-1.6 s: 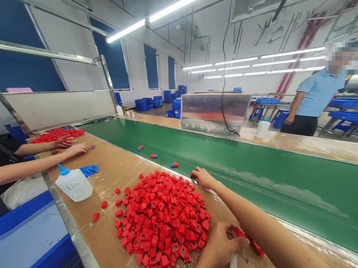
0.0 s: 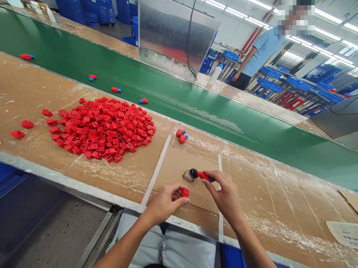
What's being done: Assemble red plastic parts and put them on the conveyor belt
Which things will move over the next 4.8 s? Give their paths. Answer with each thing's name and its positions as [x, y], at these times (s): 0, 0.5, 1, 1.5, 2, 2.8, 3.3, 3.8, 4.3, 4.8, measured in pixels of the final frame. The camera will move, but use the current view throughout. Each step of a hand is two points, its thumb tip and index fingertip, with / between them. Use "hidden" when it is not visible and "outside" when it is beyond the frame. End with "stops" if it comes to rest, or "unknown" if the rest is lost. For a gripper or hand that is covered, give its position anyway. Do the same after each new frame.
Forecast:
red plastic cap: [185, 192] [186, 193] [186, 192] [185, 193] [186, 197] [186, 199] hidden hidden hidden hidden
red plastic part with blue tip: [203, 176] [200, 177] [200, 176] [193, 189] [191, 196] [194, 202] hidden hidden hidden hidden
red plastic part with blue tip: [143, 101] [143, 101] [143, 101] [143, 101] [143, 101] [143, 101] [143, 101] [143, 101] [190, 112] [238, 148]
left hand: [190, 200]/[189, 196] [191, 201]/[189, 198] [190, 201]/[190, 197] [188, 201]/[192, 199] [188, 203]/[192, 203] [188, 212]/[194, 204] [146, 140]/[144, 140] [151, 156]/[153, 161] [152, 162]/[154, 162] [152, 164]/[155, 163]
right hand: [204, 179]/[203, 175] [201, 180]/[200, 176] [202, 180]/[200, 175] [197, 196]/[195, 188] [195, 201]/[190, 200] [197, 210]/[190, 206] unknown

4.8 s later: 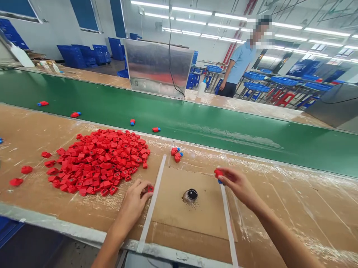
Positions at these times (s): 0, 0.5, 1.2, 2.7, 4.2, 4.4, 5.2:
red plastic cap: [150, 189] [184, 207] [182, 216] [184, 220] hidden hidden hidden
red plastic part with blue tip: [218, 174] [220, 205] [197, 202] [184, 223] hidden hidden hidden
red plastic cap: [145, 165] [145, 165] [145, 165] [145, 165] hidden [147, 172] [146, 192]
red plastic part with blue tip: [156, 130] [156, 130] [156, 130] [156, 130] [156, 130] [156, 130] [231, 179]
left hand: [150, 191]/[154, 189] [187, 209]/[188, 206] [187, 223]/[185, 218] [185, 225]/[191, 219] [148, 168]/[148, 169] [145, 172]/[150, 169] [152, 193]/[148, 191]
right hand: [219, 175]/[216, 170] [223, 211]/[218, 199] [204, 204]/[200, 197] [194, 224]/[188, 219] unknown

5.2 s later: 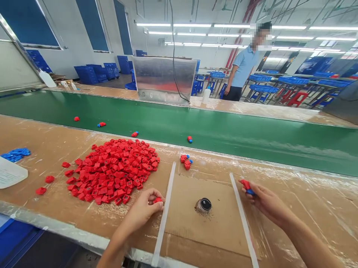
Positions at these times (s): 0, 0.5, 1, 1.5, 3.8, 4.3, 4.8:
red plastic cap: [158, 200] [183, 214] [199, 228] [200, 230] hidden hidden hidden
red plastic part with blue tip: [247, 187] [241, 216] [216, 212] [212, 212] hidden hidden hidden
red plastic part with blue tip: [190, 139] [190, 139] [190, 139] [190, 139] [190, 139] [190, 139] [195, 158]
left hand: [165, 201]/[161, 199] [191, 216]/[190, 210] [210, 238]/[206, 234] [210, 241]/[207, 233] [158, 162]/[154, 160] [158, 167]/[158, 166] [170, 193]/[168, 189]
right hand: [248, 181]/[240, 185] [243, 217]/[235, 205] [219, 212]/[216, 204] [218, 213]/[214, 204] unknown

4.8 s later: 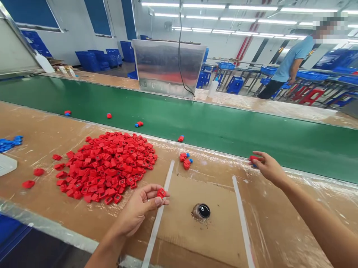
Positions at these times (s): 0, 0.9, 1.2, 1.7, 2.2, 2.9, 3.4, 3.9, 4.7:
red plastic cap: [162, 194] [197, 240] [199, 244] [199, 244] [199, 248] [199, 253] [215, 260] hidden hidden
red plastic part with blue tip: [203, 174] [212, 233] [208, 232] [206, 233] [207, 255] [207, 257] outside hidden hidden
red plastic part with blue tip: [181, 138] [181, 138] [181, 138] [181, 138] [181, 138] [181, 138] [181, 138] [181, 138] [234, 149]
left hand: [165, 198]/[163, 192] [203, 250]/[200, 242] [206, 257]/[202, 246] [205, 258]/[201, 244] [203, 256]/[203, 247] [199, 261]/[206, 262] [190, 265]/[194, 227] [146, 166]/[144, 162] [159, 200]/[162, 198]

